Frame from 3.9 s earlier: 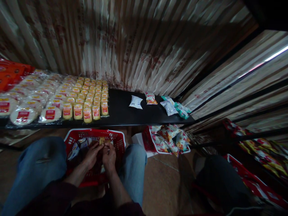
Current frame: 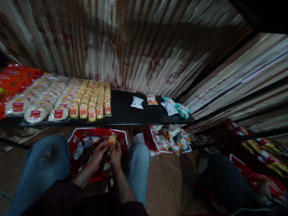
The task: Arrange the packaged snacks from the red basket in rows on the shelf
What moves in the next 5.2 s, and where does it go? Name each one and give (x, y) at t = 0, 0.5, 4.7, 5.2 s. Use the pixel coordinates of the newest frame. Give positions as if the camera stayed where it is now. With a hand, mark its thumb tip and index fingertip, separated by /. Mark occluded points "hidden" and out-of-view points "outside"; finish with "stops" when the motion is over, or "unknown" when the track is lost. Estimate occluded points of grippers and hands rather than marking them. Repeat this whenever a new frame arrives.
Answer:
yellow wrapped cake with red label: (112, 142) (115, 138) (113, 88) (113, 88)

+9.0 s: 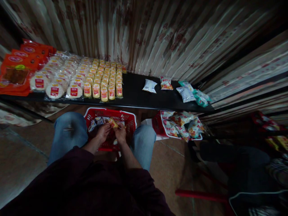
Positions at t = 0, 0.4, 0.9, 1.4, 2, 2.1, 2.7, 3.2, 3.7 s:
yellow wrapped cake with red label: (113, 123) (111, 123) (111, 124) (111, 125) (111, 123) (111, 123) (119, 121) (126, 114) (133, 99)
left hand: (109, 126)/(109, 124) (112, 126)/(111, 124) (110, 126)/(110, 124) (110, 127)/(113, 124) (110, 128)/(111, 124) (111, 127)/(111, 124) (115, 124)/(117, 123) (123, 119)/(125, 119) (130, 105)/(133, 104)
right hand: (115, 128)/(117, 124) (114, 128)/(113, 125) (115, 126)/(115, 124) (116, 125)/(115, 123) (115, 126)/(113, 124) (115, 126)/(115, 124) (120, 124)/(120, 122) (128, 119)/(129, 116) (136, 104)/(137, 101)

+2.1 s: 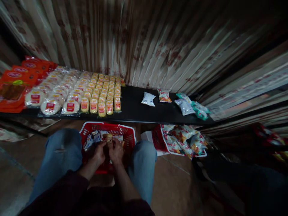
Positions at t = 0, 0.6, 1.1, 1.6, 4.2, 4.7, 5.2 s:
yellow wrapped cake with red label: (108, 139) (117, 137) (124, 130) (132, 114) hidden (124, 86) (124, 86)
left hand: (108, 143)/(108, 140) (112, 140)/(114, 138) (121, 136)/(123, 136) (128, 120)/(131, 119) unknown
right hand: (112, 142)/(113, 139) (118, 140)/(118, 137) (126, 135)/(127, 131) (134, 119)/(136, 116) unknown

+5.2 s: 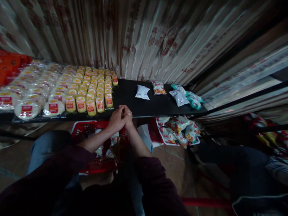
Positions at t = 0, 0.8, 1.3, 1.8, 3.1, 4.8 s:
white printed snack bag: (114, 139) (114, 139) (109, 147) (100, 150) (84, 151) (84, 151)
left hand: (126, 116)/(126, 109) (110, 161)/(111, 148) (106, 150)/(107, 147) (97, 142)/(96, 140) (107, 149)/(109, 146) (109, 151)/(109, 151)
right hand: (122, 114)/(118, 109) (116, 149)/(117, 146) (116, 141)/(116, 141) unknown

